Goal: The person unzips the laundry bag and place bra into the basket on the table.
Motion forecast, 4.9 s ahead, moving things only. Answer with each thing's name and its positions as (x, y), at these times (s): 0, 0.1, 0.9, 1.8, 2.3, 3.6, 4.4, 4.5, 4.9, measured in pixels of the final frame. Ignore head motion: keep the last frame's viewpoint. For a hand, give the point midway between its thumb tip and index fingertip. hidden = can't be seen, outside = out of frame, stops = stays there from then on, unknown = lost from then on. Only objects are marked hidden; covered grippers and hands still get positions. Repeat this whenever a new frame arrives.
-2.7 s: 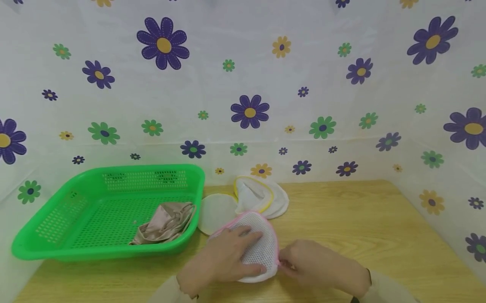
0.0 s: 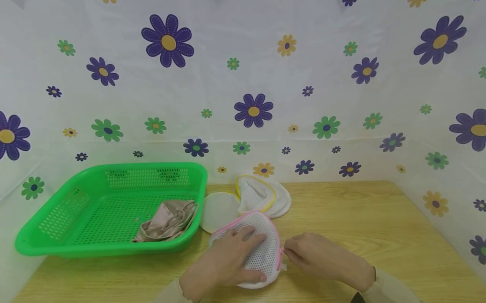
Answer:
left hand: (258, 249) (257, 249) (256, 253) (253, 258) (251, 263) (258, 250) (258, 252) stops
right hand: (278, 249) (277, 249) (279, 248) (280, 246) (282, 243) (277, 266) (277, 262) (278, 261) (280, 257)

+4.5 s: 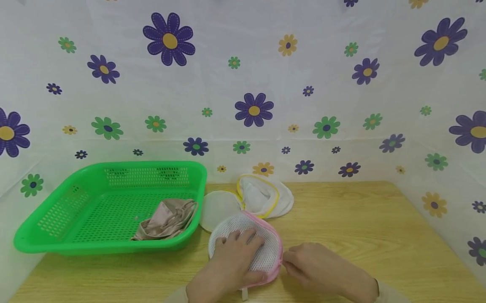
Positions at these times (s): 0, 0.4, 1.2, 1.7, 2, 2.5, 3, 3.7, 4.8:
white mesh laundry bag with pink zipper: (248, 247) (248, 247) (247, 243) (242, 240) (242, 239) (244, 239) (248, 238) stops
left hand: (257, 252) (257, 253) (256, 258) (254, 263) (251, 262) (252, 265) (245, 267) (244, 264) (241, 268)
right hand: (277, 260) (279, 257) (274, 261) (262, 260) (259, 259) (263, 257) (256, 260) (252, 258) (261, 254)

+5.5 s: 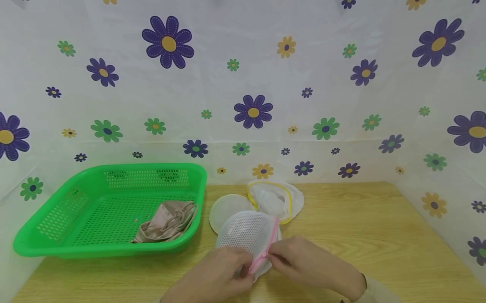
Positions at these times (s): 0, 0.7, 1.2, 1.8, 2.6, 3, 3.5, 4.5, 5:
left hand: (241, 271) (246, 266) (244, 266) (244, 265) (250, 261) stops
right hand: (263, 255) (258, 262) (261, 257) (266, 255) (265, 257) (266, 256) (272, 254) (274, 247) (274, 245)

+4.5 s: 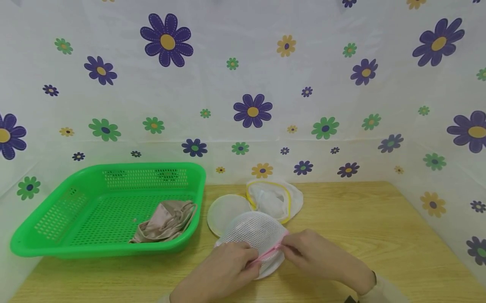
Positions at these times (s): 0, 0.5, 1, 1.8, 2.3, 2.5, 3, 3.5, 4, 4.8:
white mesh laundry bag with pink zipper: (253, 241) (253, 241) (254, 242) (254, 242) (254, 242) (254, 242) (254, 242) (254, 243) (253, 244) (262, 250)
left hand: (246, 261) (246, 260) (245, 260) (245, 261) (244, 261) (244, 261) (244, 262) (245, 264) (252, 267) (231, 222)
right hand: (273, 247) (273, 245) (277, 240) (284, 235) (285, 234) (285, 234) (285, 234) (284, 234) (280, 229) (270, 249)

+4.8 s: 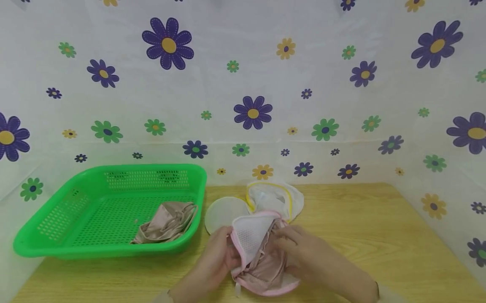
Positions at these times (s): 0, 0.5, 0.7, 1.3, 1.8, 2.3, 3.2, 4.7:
white mesh laundry bag with pink zipper: (262, 252) (263, 252) (263, 253) (311, 254) (351, 219) (359, 211) (365, 210) (364, 206)
beige-pink lace bra: (265, 266) (269, 261) (270, 261) (321, 257) (354, 225) (362, 218) (367, 215) (371, 198)
left hand: (231, 223) (233, 224) (231, 226) (248, 238) (190, 247) (137, 247) (134, 244) (136, 241)
right hand: (270, 250) (265, 260) (271, 259) (322, 265) (353, 227) (361, 218) (373, 207) (388, 199)

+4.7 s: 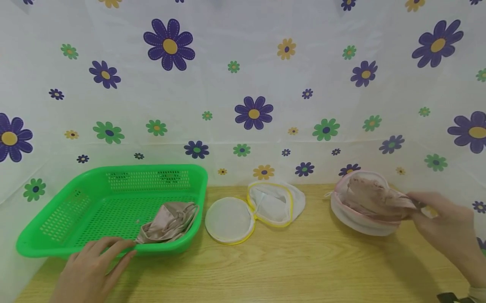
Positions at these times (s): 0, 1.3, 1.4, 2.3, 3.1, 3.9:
beige-pink lace bra: (372, 197) (374, 156) (370, 154) (327, 127) (273, 123) (216, 120)
right hand: (390, 199) (384, 158) (382, 155) (340, 130) (288, 130) (235, 125)

